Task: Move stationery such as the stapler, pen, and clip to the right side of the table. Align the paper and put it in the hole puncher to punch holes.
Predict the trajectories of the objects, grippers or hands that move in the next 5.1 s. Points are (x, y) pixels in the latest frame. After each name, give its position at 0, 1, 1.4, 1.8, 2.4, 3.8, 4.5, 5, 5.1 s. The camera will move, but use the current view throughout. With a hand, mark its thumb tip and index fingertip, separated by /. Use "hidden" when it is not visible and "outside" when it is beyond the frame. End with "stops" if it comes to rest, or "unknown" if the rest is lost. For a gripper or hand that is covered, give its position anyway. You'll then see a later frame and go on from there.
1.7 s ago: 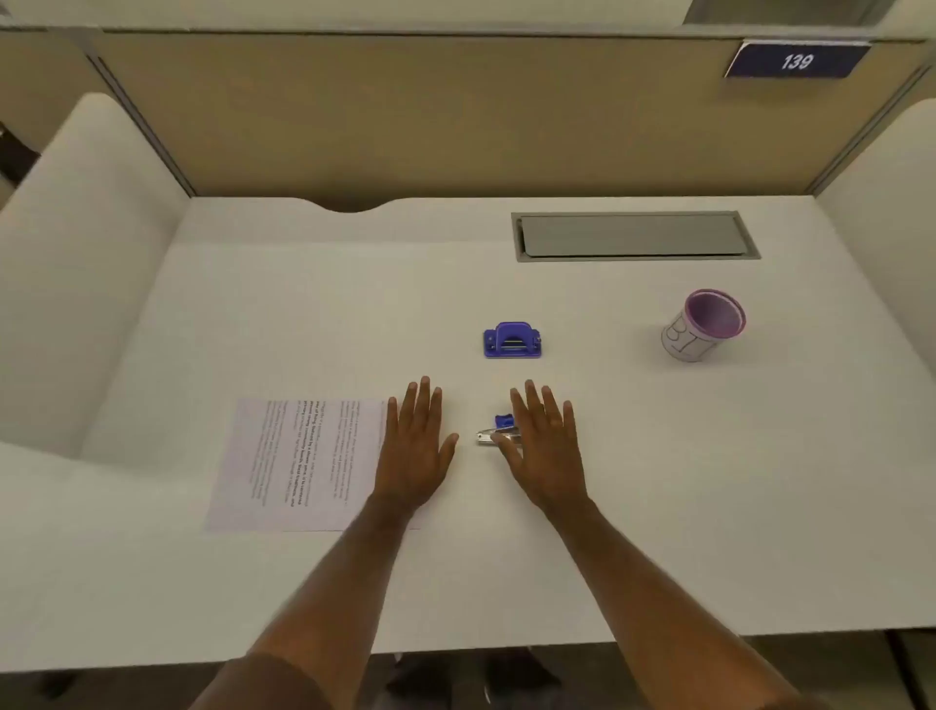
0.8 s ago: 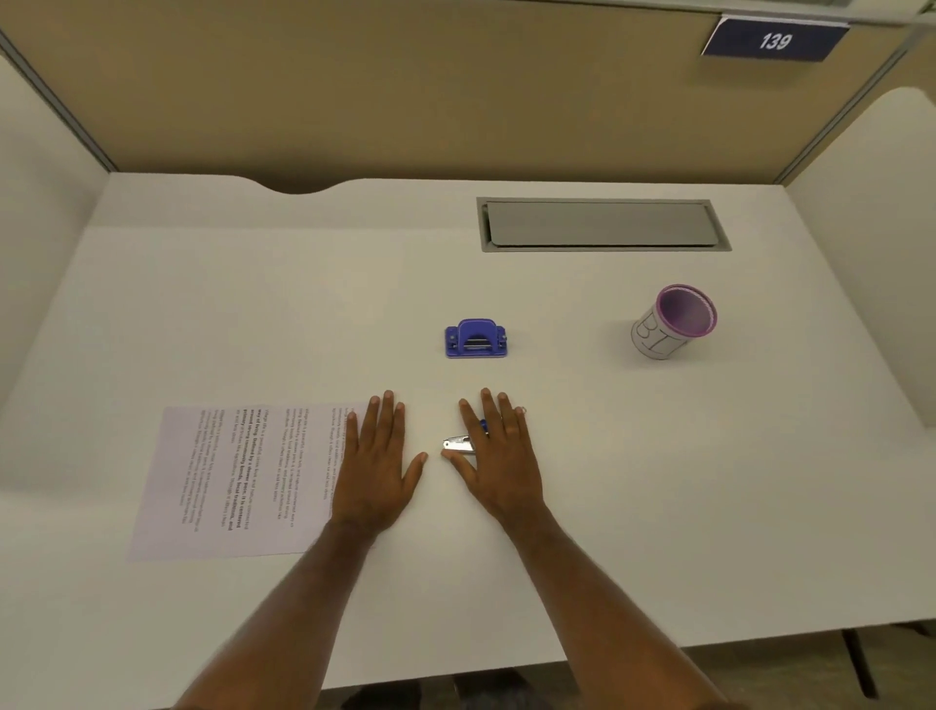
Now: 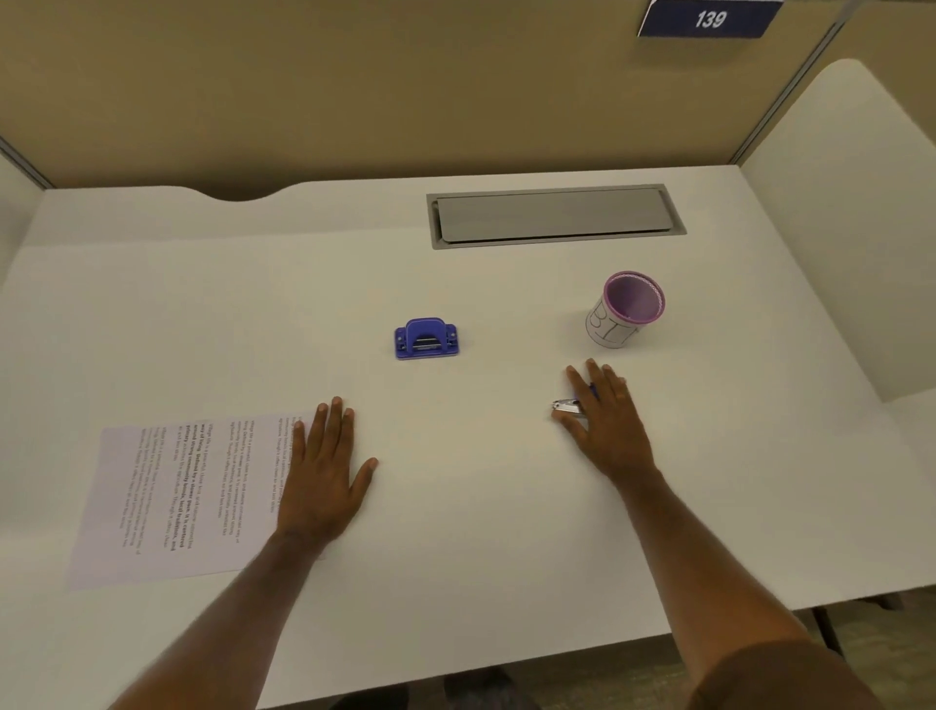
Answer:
stationery bunch (stapler, pen, clips): (579, 407) (610, 398) (625, 403) stops
left hand: (368, 459)/(343, 413) (373, 459)/(341, 408) (368, 451)/(330, 399) (354, 446)/(319, 392) (204, 467)/(169, 416) (206, 496)/(211, 449) (189, 480)/(185, 431) (76, 436)/(83, 425) (87, 435)/(96, 431)
right hand: (560, 415)/(575, 375) (582, 394)/(604, 361) (517, 388)/(537, 348) (447, 394)/(467, 351) (329, 436)/(340, 391) (302, 466)/(315, 466) (313, 465)/(321, 465) (333, 462)/(339, 461) (335, 460)/(342, 458)

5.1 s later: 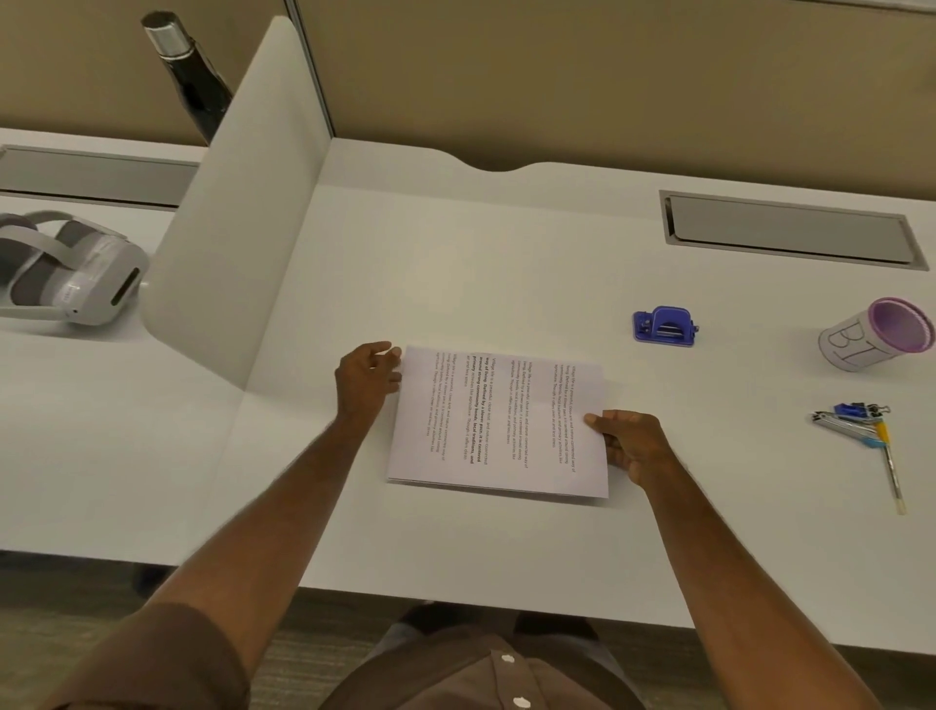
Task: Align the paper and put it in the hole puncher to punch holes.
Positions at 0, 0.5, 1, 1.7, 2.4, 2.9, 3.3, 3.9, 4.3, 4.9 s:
printed paper sheets: (500, 422) (520, 414) (562, 415) (669, 400) (686, 394) (688, 387) (686, 387) (686, 384) stops
left hand: (396, 352)/(392, 350) (437, 387)/(431, 399) (474, 386)/(458, 398) (563, 381)/(551, 392) (582, 374)/(567, 379) (583, 370)/(571, 377) (584, 368)/(574, 376) (583, 362)/(571, 377) (612, 297)/(616, 302) (671, 310)/(661, 306)
right hand: (585, 419)/(585, 419) (605, 414)/(603, 414) (642, 416)/(643, 417) (726, 399)/(727, 400) (741, 397)/(744, 399) (742, 391)/(748, 392) (741, 389)/(742, 392) (740, 388)/(739, 392) (740, 386)/(742, 391) (739, 382)/(744, 385)

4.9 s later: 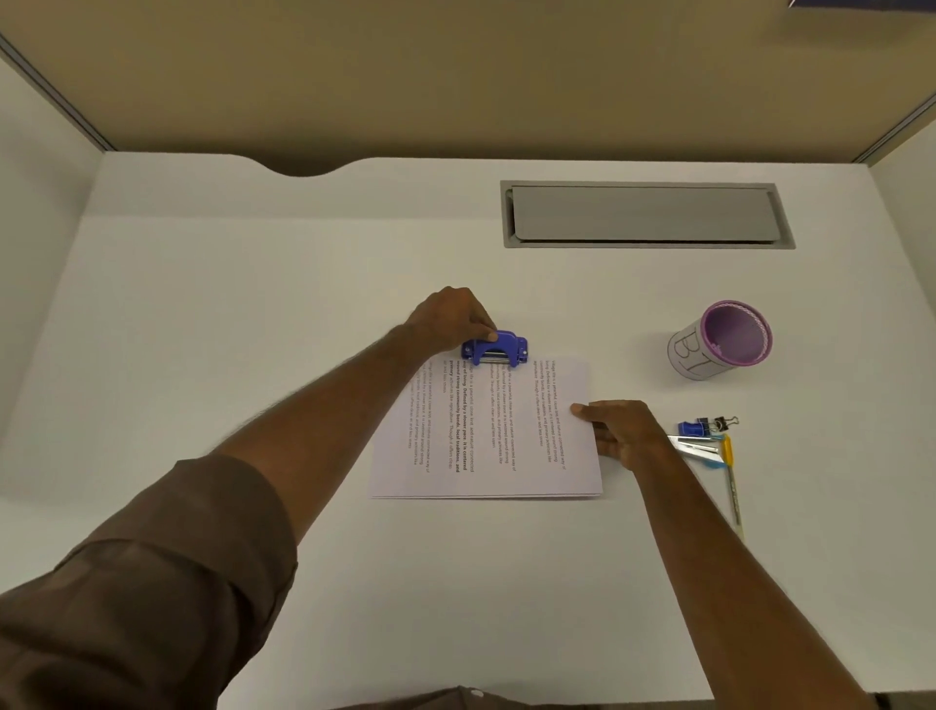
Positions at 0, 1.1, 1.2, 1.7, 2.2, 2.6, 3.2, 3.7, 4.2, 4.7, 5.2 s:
left hand: (492, 336)/(488, 328) (487, 341)/(481, 333) (487, 341)/(481, 334) (488, 339)/(482, 327) (511, 295)/(497, 294) (552, 309)/(528, 258) (552, 313)/(519, 260) (545, 314)/(513, 264) (546, 311)/(511, 264) (552, 312)/(516, 262) (507, 304)/(483, 259)

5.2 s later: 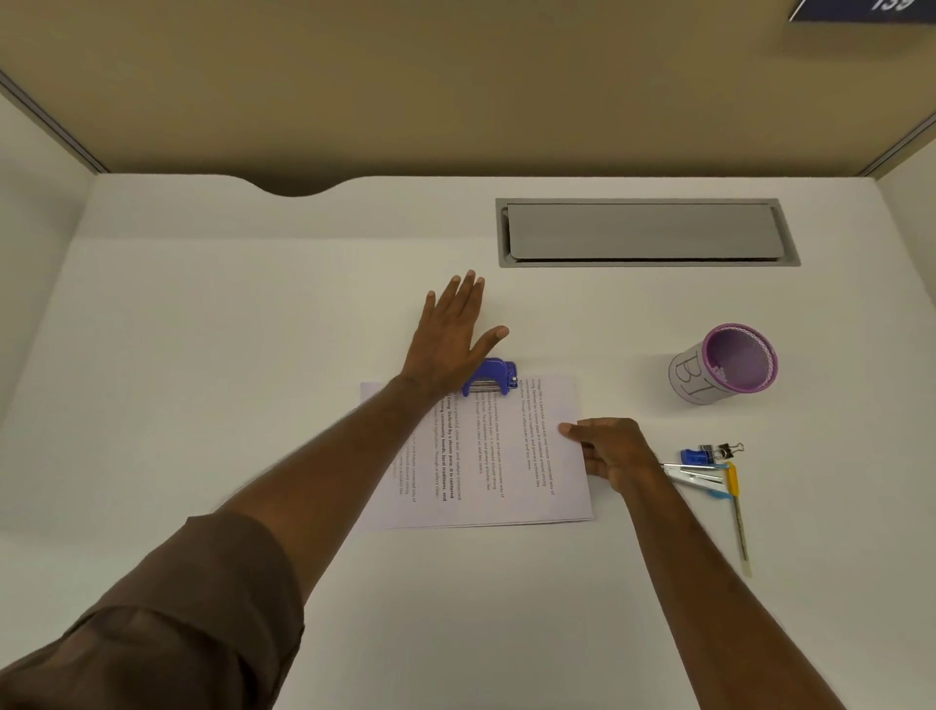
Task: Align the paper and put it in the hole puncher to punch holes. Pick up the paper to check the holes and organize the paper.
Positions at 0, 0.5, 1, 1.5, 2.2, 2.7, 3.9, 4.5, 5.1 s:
printed paper sheets: (474, 451) (472, 450) (473, 450) (475, 450) (477, 473) (467, 508) (441, 517) (460, 488) (465, 463)
left hand: (500, 328)/(477, 280) (477, 394)/(472, 345) (474, 397)/(474, 348) (473, 398)/(475, 348) (479, 391)/(472, 338) (472, 395)/(472, 390) (414, 463)/(412, 474) (400, 463)/(405, 472) (395, 448)/(406, 445)
right hand: (560, 430)/(567, 432) (559, 430)/(566, 432) (559, 430)/(565, 432) (560, 432)/(566, 434) (564, 457)/(567, 456) (558, 482)/(561, 483) (565, 466)/(543, 469) (501, 482)/(494, 475) (520, 459)/(509, 453)

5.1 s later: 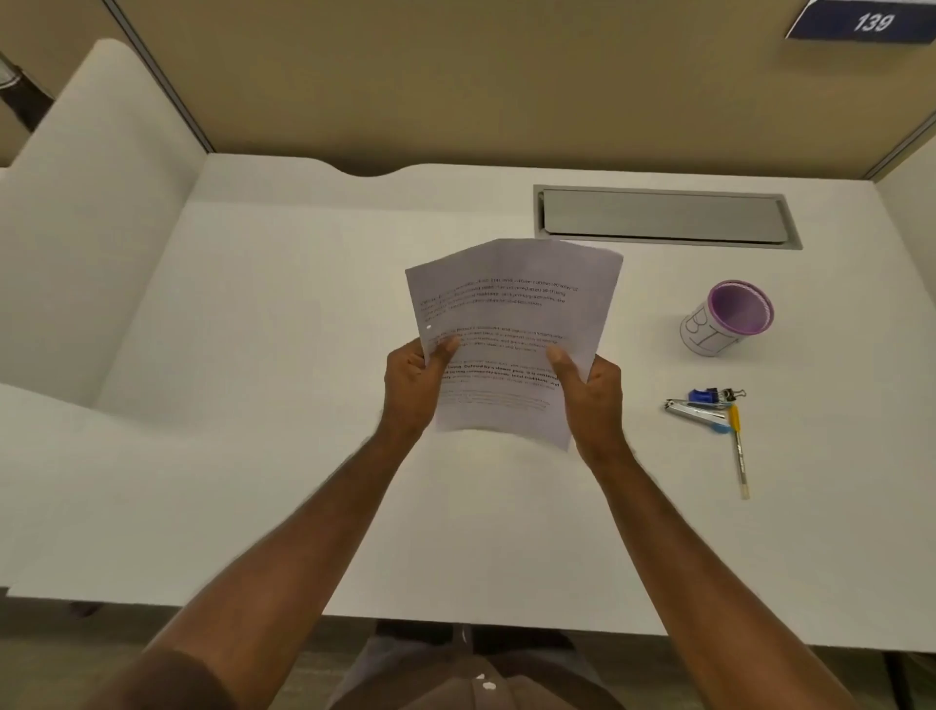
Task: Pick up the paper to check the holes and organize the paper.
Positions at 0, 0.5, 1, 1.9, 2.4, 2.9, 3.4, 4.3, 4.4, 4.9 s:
printed paper sheets: (507, 348) (513, 370) (516, 365) (507, 356) (511, 345) (509, 341) (510, 323) (510, 342) (509, 341) (462, 340)
left hand: (452, 338)/(460, 337) (460, 374)/(464, 356) (470, 366)/(469, 347) (465, 358)/(460, 333) (465, 350)/(462, 331) (466, 345)/(462, 325) (466, 324)/(464, 314) (465, 312)/(466, 324) (461, 311)/(464, 325) (393, 304)/(400, 317)
right hand: (552, 344)/(544, 335) (531, 391)/(547, 362) (541, 371)/(562, 346) (545, 360)/(556, 340) (545, 352)/(550, 341) (544, 349)/(546, 340) (565, 324)/(559, 317) (562, 334)/(568, 354) (560, 332)/(567, 349) (513, 319)/(534, 343)

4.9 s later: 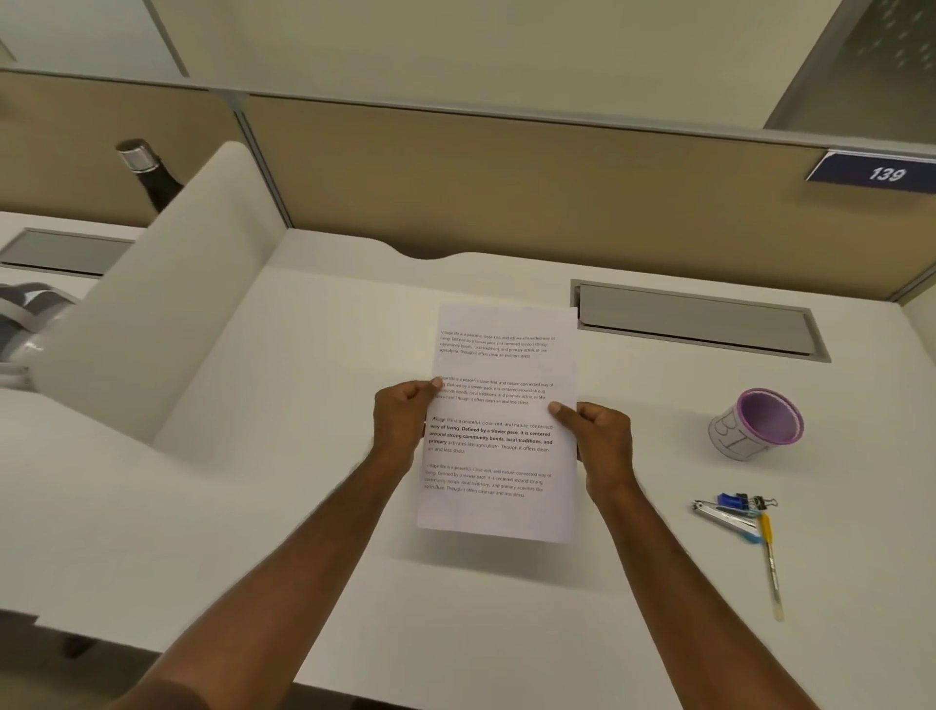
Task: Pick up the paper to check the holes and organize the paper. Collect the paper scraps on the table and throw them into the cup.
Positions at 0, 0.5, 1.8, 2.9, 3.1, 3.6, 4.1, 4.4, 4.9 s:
printed paper sheets: (500, 422) (406, 403) (351, 434) stops
left hand: (440, 381)/(444, 393) (354, 362)/(354, 372) (309, 395)/(304, 404) (297, 390)/(300, 409) (292, 390)/(292, 412) (375, 427)/(378, 395) (465, 459)/(458, 421) stops
right hand: (549, 407)/(568, 432) (450, 387)/(458, 401) (387, 423)/(400, 435) (394, 411)/(402, 436) (403, 414)/(406, 440) (443, 425)/(436, 443) (526, 472)/(521, 459) (505, 468)/(496, 441) (534, 517)/(518, 488)

